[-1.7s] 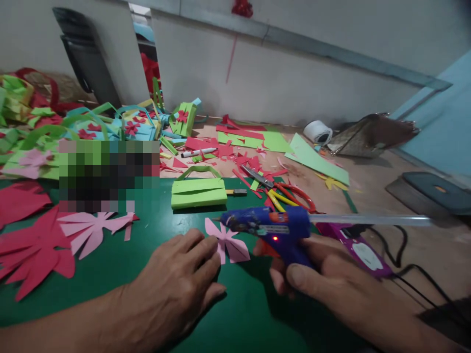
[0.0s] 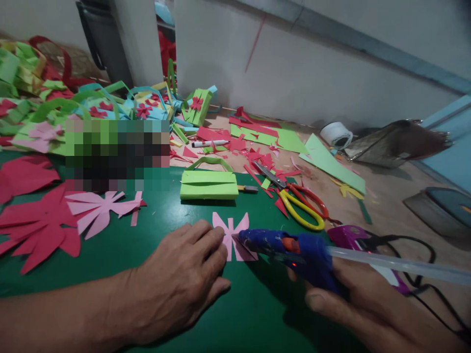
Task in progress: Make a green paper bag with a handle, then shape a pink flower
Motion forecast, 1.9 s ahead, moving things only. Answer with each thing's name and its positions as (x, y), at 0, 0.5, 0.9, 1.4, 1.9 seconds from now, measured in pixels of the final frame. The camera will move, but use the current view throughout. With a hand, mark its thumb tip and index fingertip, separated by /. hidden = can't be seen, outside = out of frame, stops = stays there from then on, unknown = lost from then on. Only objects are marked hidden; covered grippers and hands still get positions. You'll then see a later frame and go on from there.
right hand: (306, 299)/(297, 284) (303, 295)/(290, 274) (302, 295)/(289, 276) (302, 290)/(293, 277) (301, 286)/(290, 264)

